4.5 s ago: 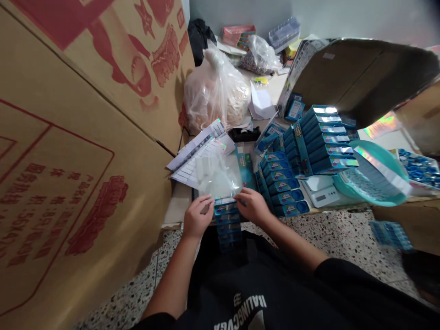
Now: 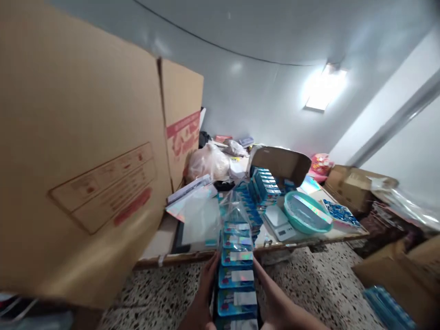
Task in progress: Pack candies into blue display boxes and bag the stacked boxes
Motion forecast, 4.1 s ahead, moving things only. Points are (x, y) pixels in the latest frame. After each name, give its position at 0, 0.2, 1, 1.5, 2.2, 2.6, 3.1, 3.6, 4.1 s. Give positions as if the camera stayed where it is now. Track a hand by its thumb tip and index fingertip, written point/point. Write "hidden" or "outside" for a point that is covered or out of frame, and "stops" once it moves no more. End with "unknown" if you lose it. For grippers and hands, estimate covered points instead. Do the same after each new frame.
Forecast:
stack of blue display boxes: (236, 275) (247, 238) (250, 218) (252, 220) (248, 211) (245, 207) (244, 206) (247, 207) (246, 211)
clear plastic bag: (236, 243) (244, 215) (247, 203) (248, 205) (246, 198) (241, 198) (240, 197) (243, 194) (242, 199)
right hand: outside/(247, 255) (273, 289)/(255, 220) (266, 244)/(260, 205) (268, 247)/(257, 208) (252, 241)/(255, 209) (256, 230)/(250, 219) (256, 232)/(252, 218) (259, 230)/(255, 215) (256, 202)/(252, 197)

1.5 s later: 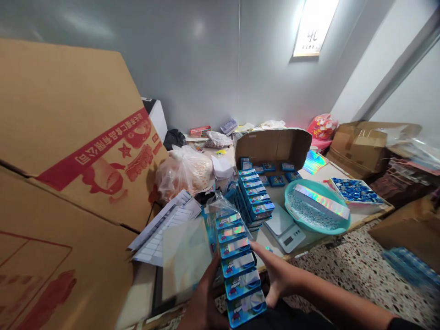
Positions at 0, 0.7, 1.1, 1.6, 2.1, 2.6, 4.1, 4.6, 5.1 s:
stack of blue display boxes: (239, 268) (229, 261) (224, 256) (222, 255) (227, 256) (228, 256) (226, 250) (227, 259) (228, 252)
clear plastic bag: (232, 241) (224, 239) (219, 232) (217, 233) (219, 232) (221, 235) (223, 240) (226, 253) (229, 255)
left hand: (236, 329)/(219, 252) (209, 195)/(209, 195) (206, 182)/(208, 185) (196, 181)/(202, 190) (176, 203)/(181, 207) (208, 256)/(210, 237) (216, 286)/(216, 283) (227, 297)/(214, 273) (232, 316)/(220, 290)
right hand: (267, 322)/(245, 242) (241, 316)/(238, 259) (243, 298)/(231, 284) (243, 302)/(233, 284) (248, 300)/(237, 275) (241, 235)/(238, 222) (254, 265)/(246, 269) (260, 294)/(246, 251) (257, 288)/(245, 265)

